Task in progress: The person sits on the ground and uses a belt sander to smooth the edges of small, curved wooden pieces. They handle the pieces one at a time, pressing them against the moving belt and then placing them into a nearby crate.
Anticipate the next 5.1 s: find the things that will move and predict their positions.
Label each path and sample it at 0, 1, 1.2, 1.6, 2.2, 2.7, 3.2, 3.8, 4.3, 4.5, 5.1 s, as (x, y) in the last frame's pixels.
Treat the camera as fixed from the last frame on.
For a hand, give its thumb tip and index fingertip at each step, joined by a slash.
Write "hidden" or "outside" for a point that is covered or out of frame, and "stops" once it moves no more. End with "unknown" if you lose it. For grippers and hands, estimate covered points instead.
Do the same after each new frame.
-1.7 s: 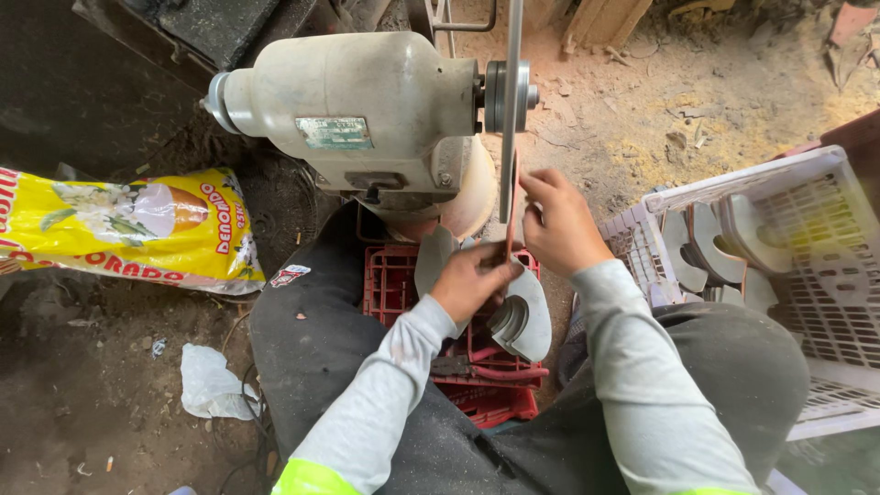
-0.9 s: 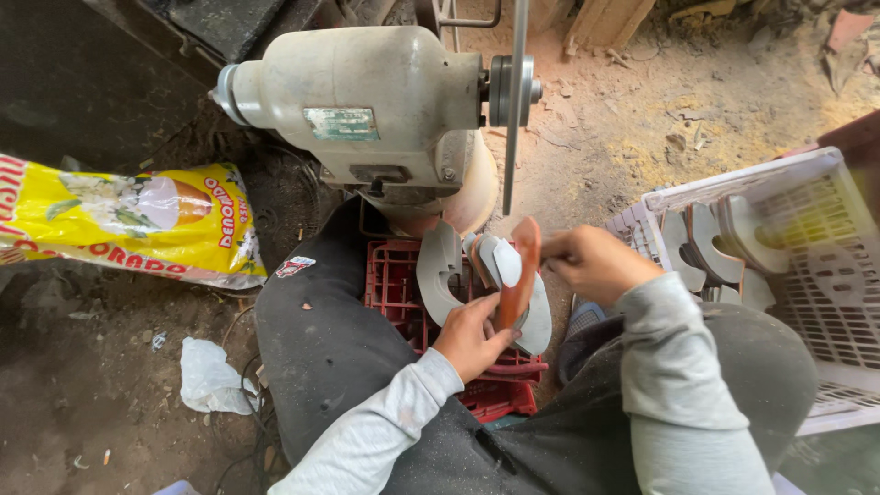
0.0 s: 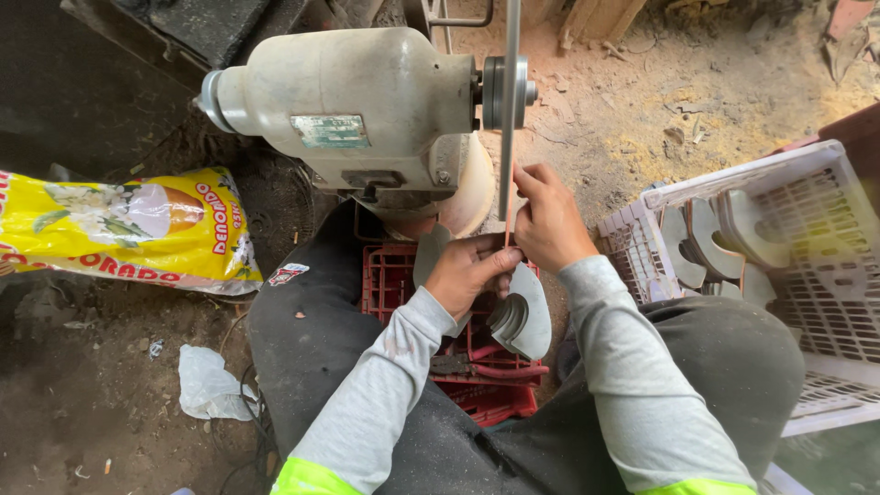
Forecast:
curved orange and grey piece: (510, 217) (524, 275) (521, 223) (508, 211) (512, 248) (509, 233) (525, 238) (504, 248) (512, 239) (505, 237) (510, 250)
left hand: (516, 252)/(523, 257) (537, 337)/(513, 271) (534, 290)/(527, 257) (514, 246)/(523, 232) (526, 313)/(502, 266) (516, 266)/(528, 259) (539, 309)/(534, 285) (520, 288)/(525, 280) (533, 274)/(532, 265) (518, 261)/(524, 249) (531, 313)/(493, 262)
right hand: (531, 202)/(505, 161) (556, 232)/(541, 217) (529, 227)/(516, 196) (535, 205)/(507, 167) (558, 244)/(530, 237) (534, 214)/(512, 188) (551, 228)/(533, 218) (526, 224)/(510, 209) (530, 210)/(515, 193) (530, 207)/(507, 188) (560, 243)/(542, 241)

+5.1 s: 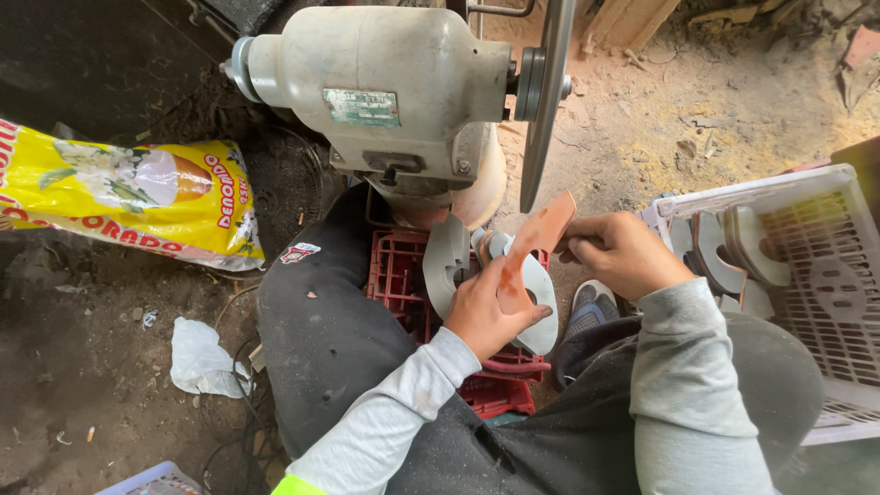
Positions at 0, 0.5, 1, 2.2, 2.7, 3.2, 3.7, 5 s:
curved orange and grey piece: (528, 247) (528, 228) (525, 250) (531, 223) (531, 225) (525, 236) (544, 257) (524, 298)
left hand: (546, 313)/(509, 259) (543, 251)/(545, 250) (528, 318)/(507, 271) (539, 253)/(546, 244) (536, 253)/(545, 248) (531, 283)/(538, 269) (520, 311)/(514, 270) (505, 314)/(493, 326)
right hand: (580, 244)/(561, 241) (554, 195)/(534, 178) (583, 225)/(558, 220) (553, 201)/(540, 167) (561, 196)/(541, 170) (562, 224)/(538, 191) (599, 251)/(574, 235) (535, 312)/(523, 295)

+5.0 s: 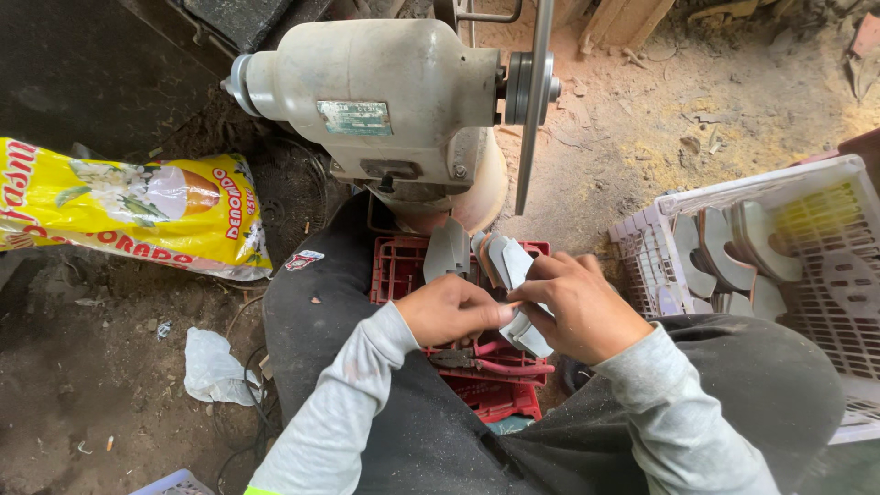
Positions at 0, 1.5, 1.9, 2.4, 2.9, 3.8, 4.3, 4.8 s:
curved orange and grey piece: (520, 300) (548, 296) stops
curved orange and grey piece: (444, 253) (533, 268) (537, 220) (523, 226) (534, 254) (536, 271) (549, 279) (525, 220)
left hand: (502, 317)/(491, 329) (515, 326)/(517, 286) (537, 276)/(534, 240) (529, 259)/(534, 231) (511, 315)/(505, 272) (544, 341)/(531, 310) (546, 335)/(519, 265) (522, 234)/(528, 231)
right hand: (531, 314)/(518, 297) (575, 274)/(543, 255) (557, 207)/(543, 181) (548, 203)/(530, 168) (575, 257)/(553, 242) (567, 301)/(538, 262) (579, 268)/(565, 247) (558, 211)/(530, 163)

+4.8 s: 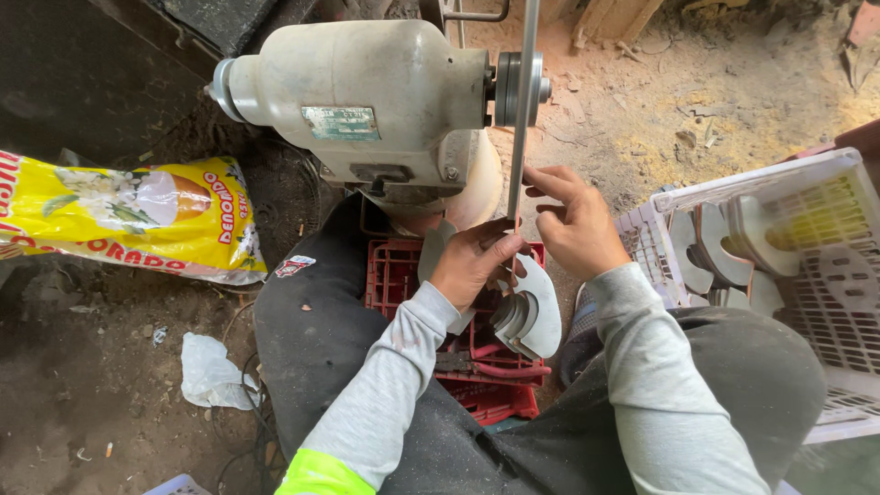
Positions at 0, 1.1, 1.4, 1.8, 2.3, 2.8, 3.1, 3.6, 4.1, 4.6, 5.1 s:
curved orange and grey piece: (518, 227) (518, 238) (522, 251) (520, 239) (515, 268) (533, 282) (573, 226) (529, 210) (518, 227) (530, 246) (518, 245)
left hand: (515, 241)/(522, 236) (513, 260)/(526, 247) (520, 301)/(518, 266) (519, 248)/(529, 240) (503, 317)/(490, 268) (519, 309)/(516, 257) (572, 310)/(540, 255) (537, 258)/(543, 239) (526, 267)/(535, 246) (509, 313)/(506, 272) (521, 299)/(528, 266)
right hand: (551, 217)/(522, 169) (548, 220)/(521, 194) (565, 257)/(533, 243) (550, 208)/(526, 183) (579, 265)/(546, 262) (563, 280)/(559, 275) (581, 244)/(600, 233) (545, 199)/(533, 169) (544, 215)/(525, 177) (566, 255)/(539, 232) (552, 235)/(525, 198)

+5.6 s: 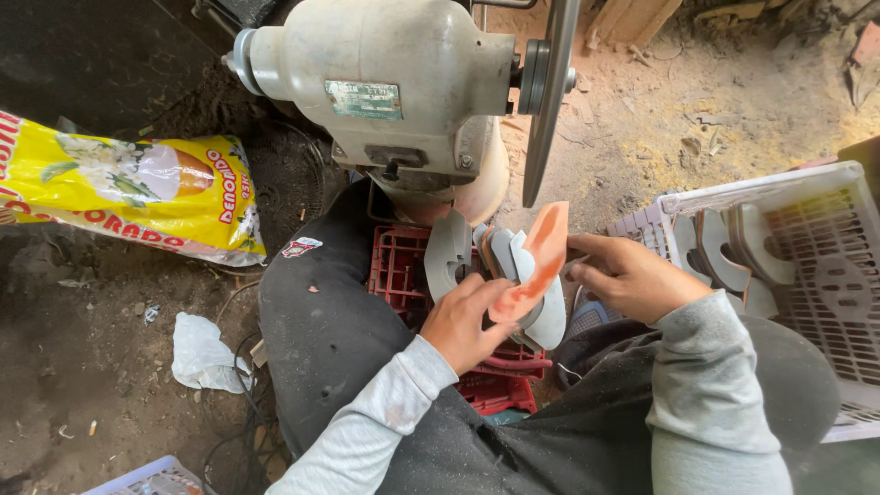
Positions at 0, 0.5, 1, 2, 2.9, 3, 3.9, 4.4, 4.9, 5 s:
curved orange and grey piece: (542, 261) (551, 228) (540, 212) (554, 285) (510, 280) (509, 278) (546, 292) stops
curved grey piece: (441, 253) (441, 253) (441, 253) (441, 253) (441, 253) (442, 254) (449, 260) (523, 309) (547, 199) (537, 200)
left hand: (514, 326)/(509, 285) (550, 300)/(552, 266) (541, 235)/(547, 222) (513, 317)/(502, 291) (499, 295)/(486, 266) (465, 272)/(456, 255) (459, 287)/(435, 259) (494, 321)/(511, 340) (541, 261)/(546, 247) (539, 249)/(542, 249)
right hand: (573, 272)/(556, 243) (568, 222)/(546, 201) (562, 188)/(547, 146) (569, 261)/(557, 243) (518, 288)/(533, 238) (517, 285)/(538, 240) (463, 342)/(469, 313) (572, 291)/(565, 279) (559, 201)/(557, 168) (558, 195)/(548, 158)

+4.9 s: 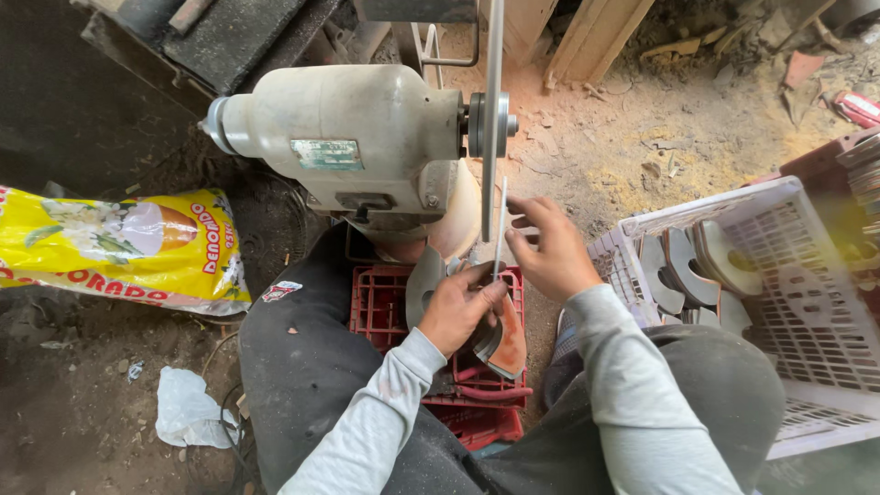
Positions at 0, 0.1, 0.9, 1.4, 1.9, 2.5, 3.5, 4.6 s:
curved grey piece: (500, 231) (492, 233) (501, 260) (491, 240) (507, 256) (493, 229) (499, 213) (505, 310)
left hand: (502, 288)/(507, 274) (499, 277)/(504, 277) (498, 311)/(497, 280) (494, 270)/(501, 277) (498, 314)/(486, 274) (497, 261)/(501, 271) (501, 254)/(503, 264) (504, 361)/(477, 305)
right hand: (511, 232)/(507, 202) (510, 226)/(498, 194) (517, 251)/(506, 235) (508, 211)/(487, 186) (531, 251)/(514, 239) (508, 218)/(491, 188) (519, 213)/(499, 178) (541, 310)/(529, 278)

